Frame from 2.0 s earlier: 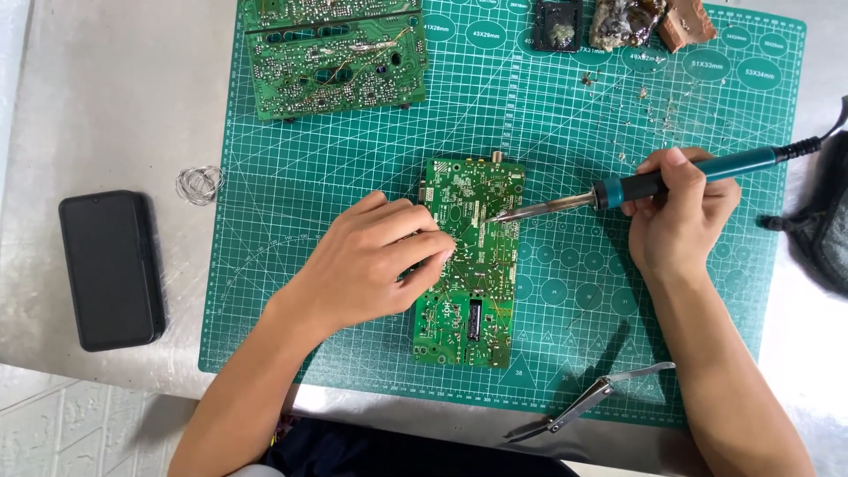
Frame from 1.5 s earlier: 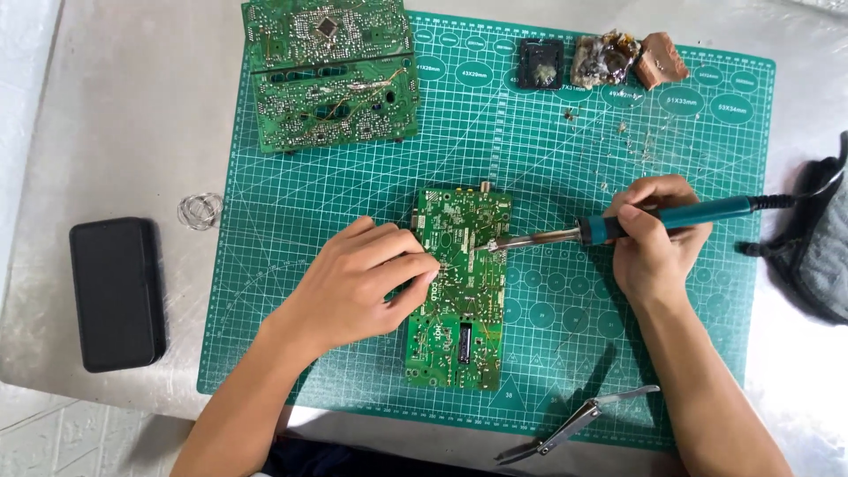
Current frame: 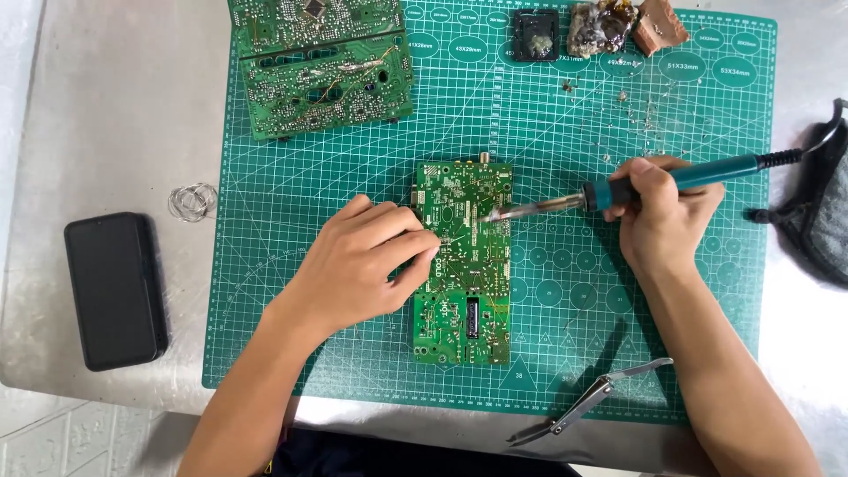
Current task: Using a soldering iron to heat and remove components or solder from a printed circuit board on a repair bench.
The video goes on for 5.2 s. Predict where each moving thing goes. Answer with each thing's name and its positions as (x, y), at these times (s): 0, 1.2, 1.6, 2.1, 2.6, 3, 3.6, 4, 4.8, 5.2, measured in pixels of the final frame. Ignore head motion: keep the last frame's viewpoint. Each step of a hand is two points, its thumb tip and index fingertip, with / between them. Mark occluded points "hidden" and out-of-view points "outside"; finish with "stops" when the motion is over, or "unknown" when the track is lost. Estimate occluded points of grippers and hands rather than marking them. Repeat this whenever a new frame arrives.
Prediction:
teal soldering iron: (602, 196) (602, 193) (602, 194) (592, 197) (599, 193) (603, 189) (600, 188) (603, 185) (591, 186) (585, 187)
short piece of solder wire: (449, 240) (443, 227) (449, 228) (444, 229) (446, 230) (454, 219) (462, 216) (462, 213) (437, 199) (438, 198)
left hand: (431, 242)/(431, 254) (422, 228)/(423, 234) (428, 228)/(430, 234) (426, 232)/(427, 238) (428, 235)/(427, 241) (430, 222)/(437, 226) (439, 218)/(449, 221) (438, 218)/(446, 225) (417, 209)/(425, 206) (415, 209)/(426, 203)

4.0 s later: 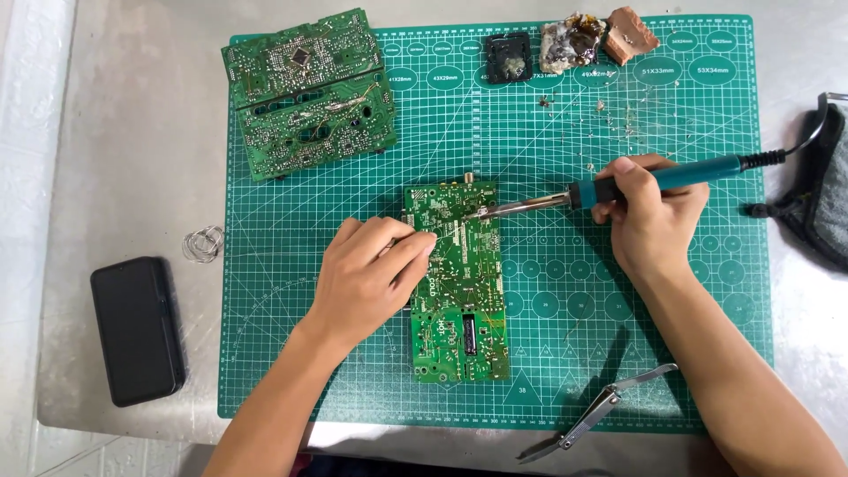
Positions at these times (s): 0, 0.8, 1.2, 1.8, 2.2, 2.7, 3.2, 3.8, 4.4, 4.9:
teal soldering iron: (586, 193) (573, 196) (568, 197) (566, 198) (567, 197) (571, 196) (595, 209) (578, 212) stops
short piece of solder wire: (445, 233) (420, 222) (421, 221) (424, 221) (425, 221) (430, 232) (452, 271) (450, 261) stops
left hand: (423, 239)/(430, 245) (401, 232)/(409, 230) (401, 233)/(410, 227) (399, 232)/(411, 225) (402, 234)/(413, 224) (406, 243)/(417, 237) (418, 268)/(439, 269) (432, 260)/(433, 265) stops
right hand: (617, 160)/(608, 178) (607, 164)/(598, 183) (601, 168)/(592, 183) (599, 171)/(586, 182) (600, 169)/(587, 180) (603, 169)/(586, 182) (626, 168)/(623, 195) (608, 172)/(595, 194) stops

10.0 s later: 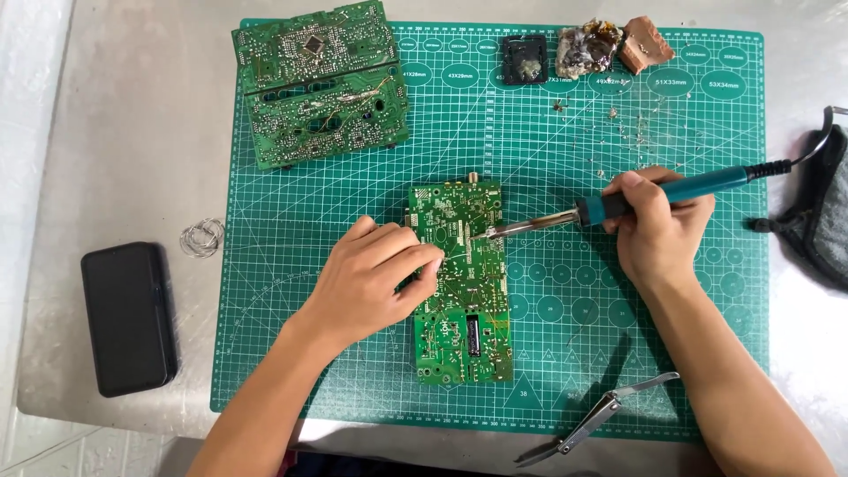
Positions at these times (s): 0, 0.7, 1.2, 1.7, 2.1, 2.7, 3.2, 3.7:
teal soldering iron: (594, 209) (590, 209) (594, 208) (596, 206) (587, 209) (660, 154) (739, 110) (698, 125)
short piece of solder wire: (454, 256) (454, 255) (454, 255) (455, 255) (454, 256) (447, 263) (434, 293) (434, 312)
left hand: (432, 254)/(434, 263) (432, 254)/(434, 263) (432, 254)/(434, 263) (434, 254)/(436, 262) (431, 255)/(433, 263) (432, 271)/(436, 262) (416, 298)/(425, 288) (415, 318)/(426, 310)
right hand: (627, 173)/(616, 196) (624, 173)/(610, 193) (627, 172)/(615, 192) (630, 172)/(619, 191) (623, 173)/(608, 191) (732, 128)/(686, 153) (827, 118)/(756, 129) (800, 146)/(688, 146)

